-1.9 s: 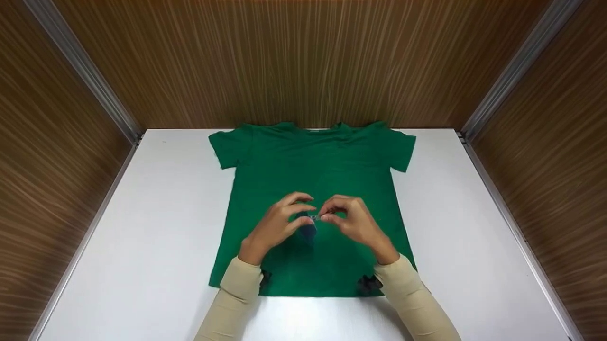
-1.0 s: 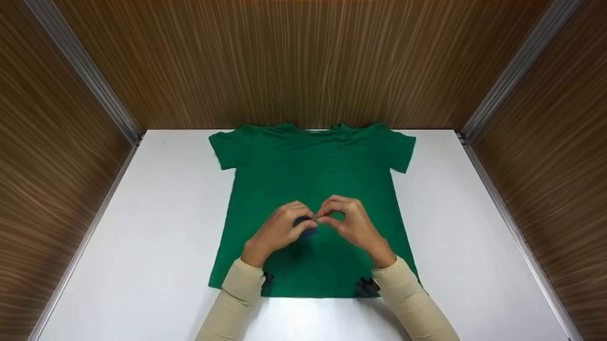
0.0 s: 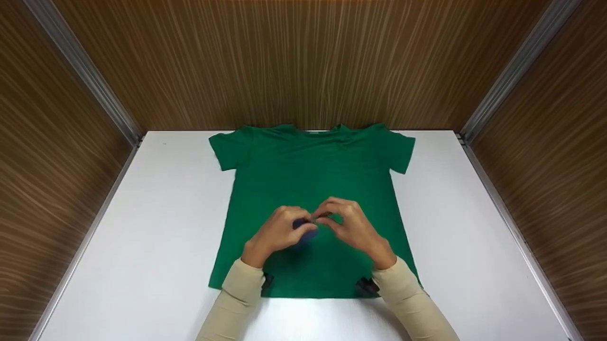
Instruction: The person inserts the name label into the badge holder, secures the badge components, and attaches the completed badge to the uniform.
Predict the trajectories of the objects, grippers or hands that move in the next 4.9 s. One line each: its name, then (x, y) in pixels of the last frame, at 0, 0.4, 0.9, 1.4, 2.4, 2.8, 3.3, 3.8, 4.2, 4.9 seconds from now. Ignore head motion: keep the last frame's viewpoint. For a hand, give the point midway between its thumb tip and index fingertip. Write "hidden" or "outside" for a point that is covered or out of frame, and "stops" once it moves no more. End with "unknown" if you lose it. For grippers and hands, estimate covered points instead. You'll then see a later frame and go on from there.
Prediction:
blue ID badge holder with metal clip: (305, 232) (305, 230) (305, 230) (304, 232) (301, 224) (307, 225) (315, 222) (311, 229) (323, 233) (323, 234)
left hand: (321, 224) (318, 224) (317, 225) (317, 226) (319, 222) (322, 217) (321, 214) (322, 215) (324, 209) (325, 209)
right hand: (321, 217) (322, 216) (320, 218) (320, 219) (321, 218) (322, 216) (323, 211) (322, 213) (325, 210) (328, 207)

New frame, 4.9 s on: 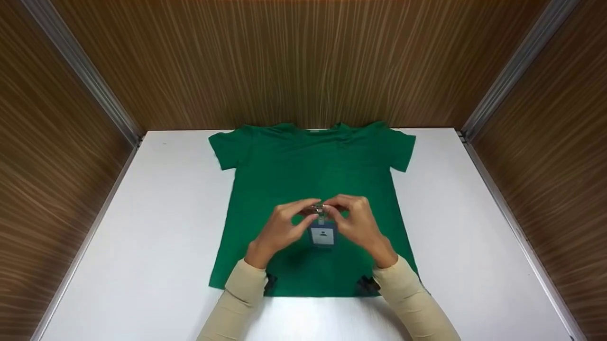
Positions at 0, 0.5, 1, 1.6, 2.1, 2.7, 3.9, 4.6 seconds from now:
left hand: (325, 207) (326, 210) (327, 208) (327, 210) (326, 208) (324, 204) (326, 194) unknown

